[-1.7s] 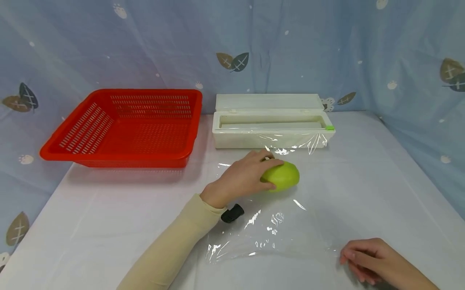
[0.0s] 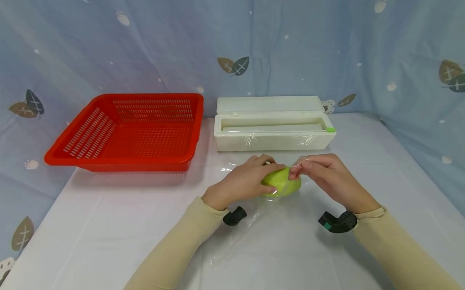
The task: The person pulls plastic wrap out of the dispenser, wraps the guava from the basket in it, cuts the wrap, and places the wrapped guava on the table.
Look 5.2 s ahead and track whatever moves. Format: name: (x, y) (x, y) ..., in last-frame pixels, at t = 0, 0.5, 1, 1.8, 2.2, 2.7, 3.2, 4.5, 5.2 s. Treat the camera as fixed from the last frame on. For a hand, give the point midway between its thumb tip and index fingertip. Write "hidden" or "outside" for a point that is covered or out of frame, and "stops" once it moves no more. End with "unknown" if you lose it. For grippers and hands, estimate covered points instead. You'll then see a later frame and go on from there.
green guava: (281, 181) (282, 182) (282, 180) (281, 178) (280, 177) (280, 177) (277, 176) stops
clear plastic wrap sheet: (267, 192) (271, 184) (272, 181) (271, 180) (271, 179) (271, 179) (269, 177) (266, 178) (265, 176)
left hand: (280, 182) (279, 181) (277, 170) (273, 161) (275, 170) (272, 173) (272, 172) (262, 170) (246, 195)
right hand: (298, 170) (287, 158) (280, 157) (276, 156) (273, 155) (278, 153) (280, 166) (270, 179) (272, 176)

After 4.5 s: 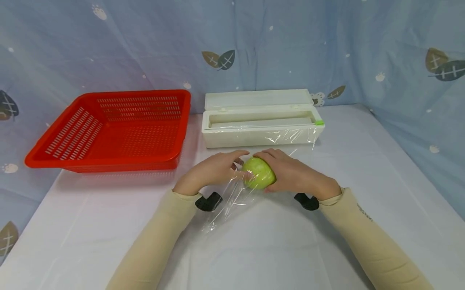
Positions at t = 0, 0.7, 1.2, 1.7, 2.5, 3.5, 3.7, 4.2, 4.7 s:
clear plastic wrap sheet: (254, 174) (253, 172) (252, 170) (251, 168) (250, 164) (257, 160) (257, 160) (260, 159) (261, 160)
left hand: (249, 166) (233, 192) (225, 172) (213, 178) (212, 153) (234, 141) (237, 139) (252, 137) (259, 142)

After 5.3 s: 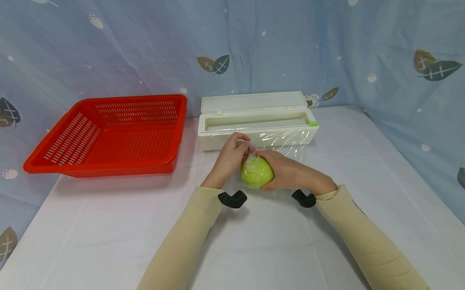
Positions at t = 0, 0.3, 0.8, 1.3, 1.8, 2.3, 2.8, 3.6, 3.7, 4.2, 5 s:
clear plastic wrap sheet: (257, 161) (259, 161) (259, 159) (262, 158) (261, 160) (263, 160) (264, 159) (266, 159) (266, 158) (267, 160) (262, 160)
left hand: (247, 141) (247, 146) (257, 166) (262, 172) (262, 173) (261, 171) (263, 171) (262, 170) (263, 170) (263, 171) (258, 168)
right hand: (257, 173) (258, 171) (260, 168) (260, 165) (256, 155) (262, 152) (261, 154) (273, 157) (273, 155) (271, 158) (257, 154)

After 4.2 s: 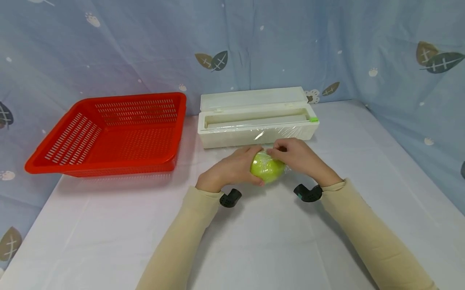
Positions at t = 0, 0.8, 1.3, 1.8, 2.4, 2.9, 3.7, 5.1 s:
green guava: (267, 167) (262, 166) (262, 164) (258, 163) (257, 162) (256, 162) (256, 161) (260, 159)
clear plastic wrap sheet: (267, 157) (262, 157) (261, 156) (259, 155) (257, 153) (256, 153) (258, 151) (261, 151)
left hand: (263, 168) (259, 166) (259, 166) (255, 164) (252, 166) (238, 175) (250, 156) (263, 161)
right hand: (271, 155) (257, 151) (258, 151) (256, 158) (255, 161) (254, 162) (254, 161) (260, 154)

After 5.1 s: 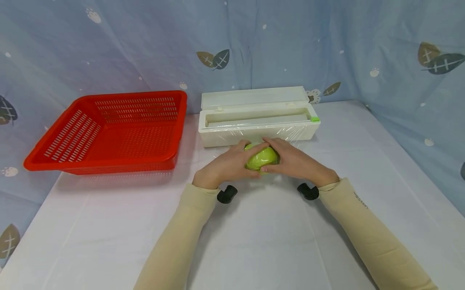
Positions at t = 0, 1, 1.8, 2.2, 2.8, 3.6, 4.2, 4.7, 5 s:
small green slide cutter: (315, 119) (315, 119) (313, 120) (310, 119) (308, 119) (305, 120) stops
right hand: (261, 153) (320, 104) (311, 118) (312, 117) (312, 117) (311, 118) (311, 116) (310, 119) (309, 119)

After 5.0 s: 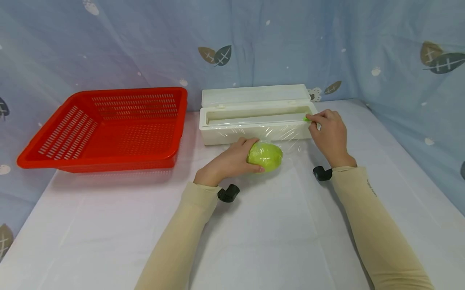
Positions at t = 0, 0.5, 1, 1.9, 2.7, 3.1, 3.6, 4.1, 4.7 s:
small green slide cutter: (307, 119) (305, 119) (304, 119) (301, 119) (299, 118) (299, 118) (298, 119) stops
right hand: (312, 118) (311, 118) (309, 119) (303, 119) stops

